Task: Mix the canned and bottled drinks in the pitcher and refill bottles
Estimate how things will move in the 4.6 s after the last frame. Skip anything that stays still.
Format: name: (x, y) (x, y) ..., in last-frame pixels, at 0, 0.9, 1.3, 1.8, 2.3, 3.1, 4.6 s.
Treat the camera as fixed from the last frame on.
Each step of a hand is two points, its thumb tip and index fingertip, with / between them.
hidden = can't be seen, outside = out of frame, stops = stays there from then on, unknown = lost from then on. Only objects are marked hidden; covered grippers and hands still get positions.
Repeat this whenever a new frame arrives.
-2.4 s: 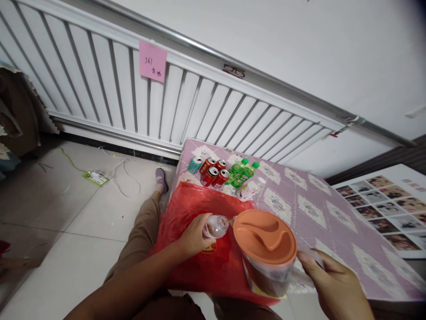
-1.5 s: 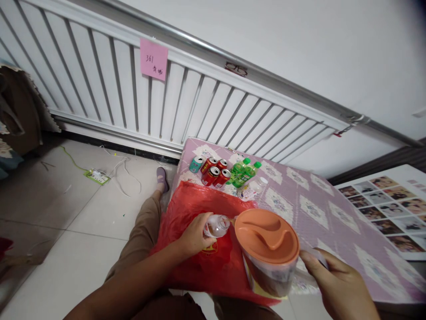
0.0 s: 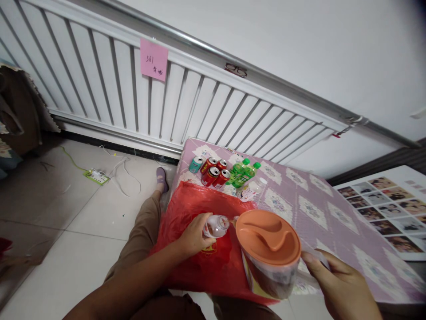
right hand: (298, 252)/(298, 258) (300, 251)/(300, 255) (300, 251)/(300, 256) (299, 250)/(302, 260) (299, 250)/(306, 265) (299, 250)/(302, 259) (291, 247)/(293, 255)

